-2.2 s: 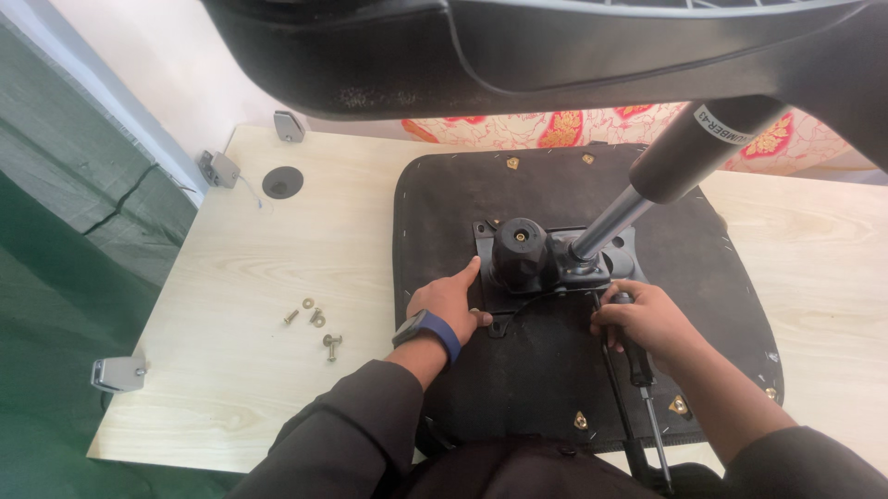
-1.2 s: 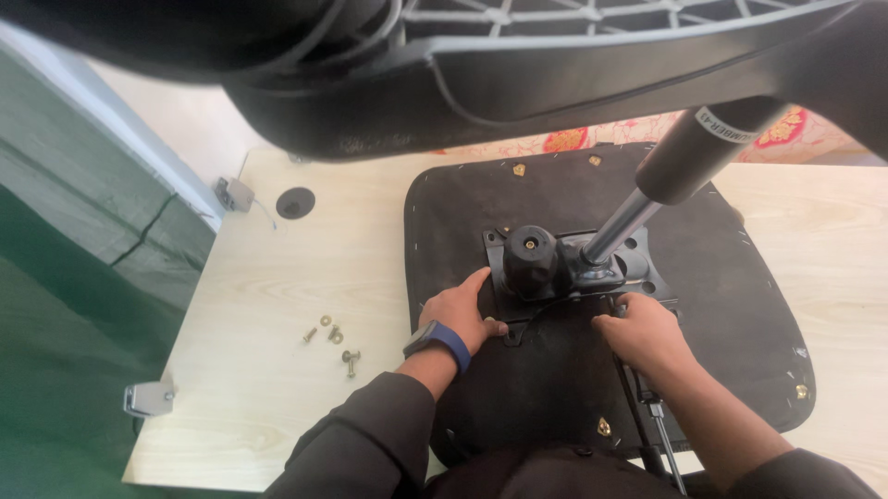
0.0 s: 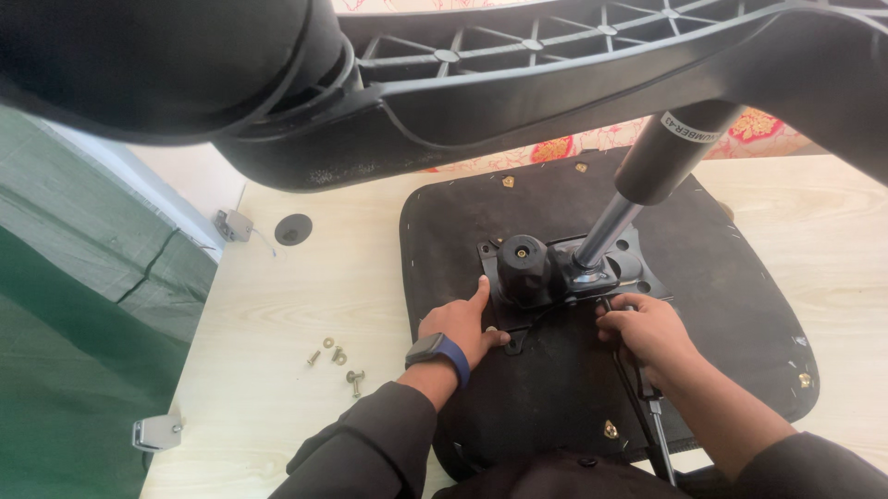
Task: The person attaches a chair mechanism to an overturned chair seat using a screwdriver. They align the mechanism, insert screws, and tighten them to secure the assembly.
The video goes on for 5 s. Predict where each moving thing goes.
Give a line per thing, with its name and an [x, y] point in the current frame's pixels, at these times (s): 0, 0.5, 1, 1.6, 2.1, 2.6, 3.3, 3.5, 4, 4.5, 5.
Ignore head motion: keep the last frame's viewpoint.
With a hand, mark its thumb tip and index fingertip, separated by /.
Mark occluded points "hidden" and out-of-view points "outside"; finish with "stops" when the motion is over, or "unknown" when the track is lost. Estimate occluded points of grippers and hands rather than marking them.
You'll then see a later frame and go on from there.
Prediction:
metal washer: hidden hidden hidden [486, 329] [488, 332] hidden hidden hidden hidden [511, 351] [503, 347]
left hand: [505, 337]/[484, 276] [504, 338]/[483, 275] [505, 340]/[481, 276] [493, 336]/[480, 321] [492, 338]/[483, 327] [489, 347]/[483, 335] [491, 347]/[494, 329] [491, 346]/[494, 329] [493, 348]/[495, 329] [507, 350]/[509, 340] [502, 345]/[497, 334]

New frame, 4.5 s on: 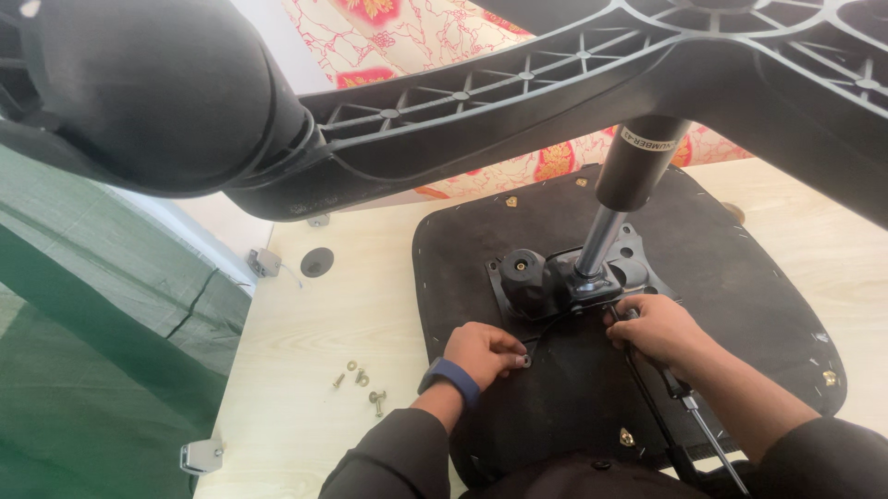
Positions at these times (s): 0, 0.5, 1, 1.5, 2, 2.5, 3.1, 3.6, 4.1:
black-handled screwdriver: [681, 390] [679, 393] [678, 394] [676, 394] [676, 395] [676, 394] [677, 398] [633, 379] [632, 380]
left hand: [521, 359]/[523, 350] [516, 356]/[510, 346] [521, 357]/[513, 349] [522, 358]/[513, 350] [515, 356]/[513, 353] [522, 361]/[514, 346] [503, 347]/[498, 342] [382, 381]/[371, 371] [373, 400]/[375, 394]
right hand: [614, 334]/[609, 330] [611, 337]/[608, 334] [610, 336]/[607, 333] [609, 333]/[606, 333] [611, 334]/[606, 331] [610, 334]/[607, 333] [611, 333]/[610, 328] [576, 312]/[584, 299] [563, 314]/[568, 304]

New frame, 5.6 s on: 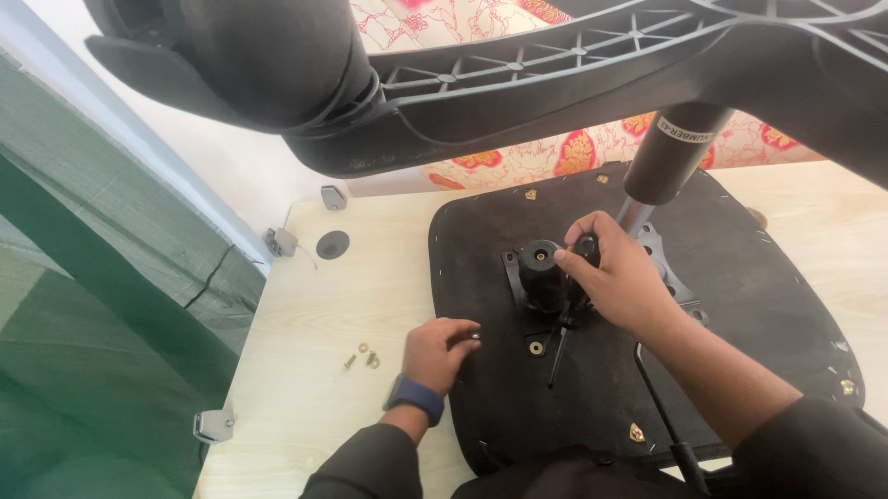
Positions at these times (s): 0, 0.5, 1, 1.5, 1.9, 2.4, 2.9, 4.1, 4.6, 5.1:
black-handled screwdriver: [569, 313] [569, 284] [573, 283] [575, 281] [567, 286] [554, 291] [539, 286] [543, 293] stops
metal screw: [475, 335] [537, 331] [534, 335] [539, 337] [538, 340] [537, 341] hidden [536, 348] stops
left hand: [473, 340]/[476, 324] [536, 335]/[537, 322] [536, 341]/[536, 327] [539, 350]/[541, 326] [536, 347]/[537, 331] [535, 349]/[535, 331] [541, 347]/[536, 329] [544, 335]/[531, 317] stops
right hand: [560, 254]/[575, 245] [565, 239]/[581, 223] [573, 236]/[587, 225] [576, 235]/[592, 221] [563, 245]/[578, 234] [542, 256]/[558, 239] [544, 273]/[531, 224] [538, 285]/[553, 246] [536, 283]/[551, 245] [532, 285]/[540, 237]

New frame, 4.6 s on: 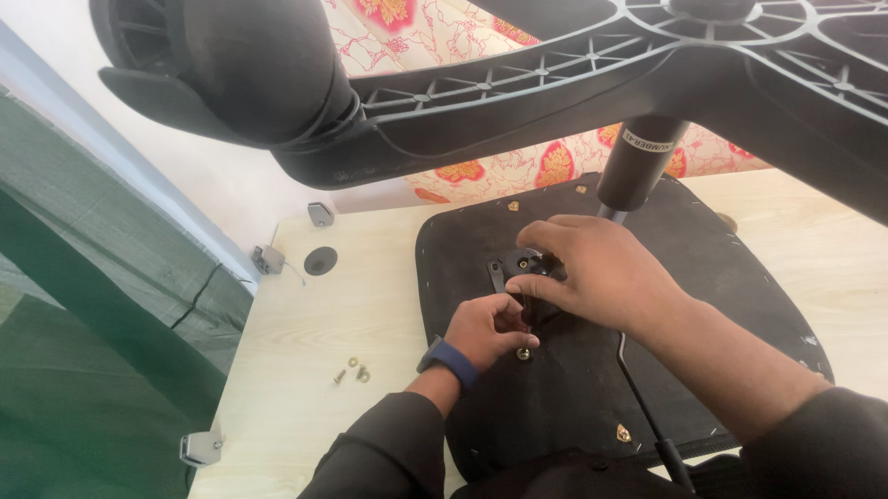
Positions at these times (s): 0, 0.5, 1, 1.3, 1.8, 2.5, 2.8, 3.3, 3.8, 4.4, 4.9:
black-handled screwdriver: [527, 301] [529, 305] [530, 304] [530, 304] [525, 304] [525, 302] [523, 304] [517, 302] [523, 306] [540, 286] [617, 334]
left hand: [531, 342]/[519, 326] [534, 343]/[521, 327] [536, 337]/[523, 325] [534, 340]/[525, 324] [530, 341]/[518, 327] [529, 334]/[533, 317] [523, 333]/[514, 310] [524, 332]/[533, 307] [524, 334]/[525, 316] [465, 316]/[455, 301] [461, 351]/[428, 296]
right hand: [520, 288]/[532, 253] [517, 291]/[522, 246] [523, 286]/[527, 247] [524, 281]/[526, 250] [521, 285]/[544, 246] [514, 286]/[513, 255] [519, 280]/[530, 249] [520, 280]/[525, 240] [520, 292]/[521, 245] [563, 244]/[564, 232] [575, 236]/[567, 264]

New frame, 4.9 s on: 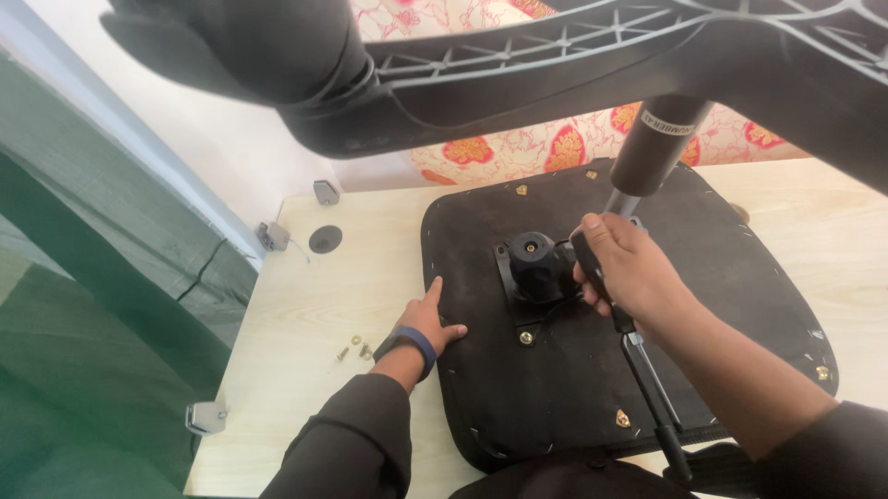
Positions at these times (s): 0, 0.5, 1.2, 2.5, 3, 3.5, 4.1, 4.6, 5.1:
black-handled screwdriver: [622, 319] [598, 361] [571, 409] hidden hidden [562, 414] [575, 421] [601, 449] [617, 450]
black chair seat: [594, 330] [585, 324] [570, 308] [453, 309] [455, 306] [564, 336] [571, 330] [584, 344] [589, 335]
chair mechanism with gas lift and wheeled base: [562, 272] [562, 272] [559, 258] hidden hidden [551, 285] [565, 273] [578, 283] [577, 287]
left hand: [463, 333]/[434, 277] [448, 343]/[416, 285] [446, 370]/[451, 278] [457, 290]/[453, 219] [455, 290]/[454, 215] [459, 299]/[454, 221] [462, 305]/[455, 228] [466, 314]/[466, 221] [479, 293]/[442, 237]
right hand: [586, 219]/[576, 248] [482, 377]/[500, 362] [465, 417]/[495, 384] [462, 417]/[488, 375] [464, 408]/[485, 371] [476, 425]/[499, 383] [488, 427]/[509, 386] [506, 455]/[528, 409] [525, 451]/[540, 419]

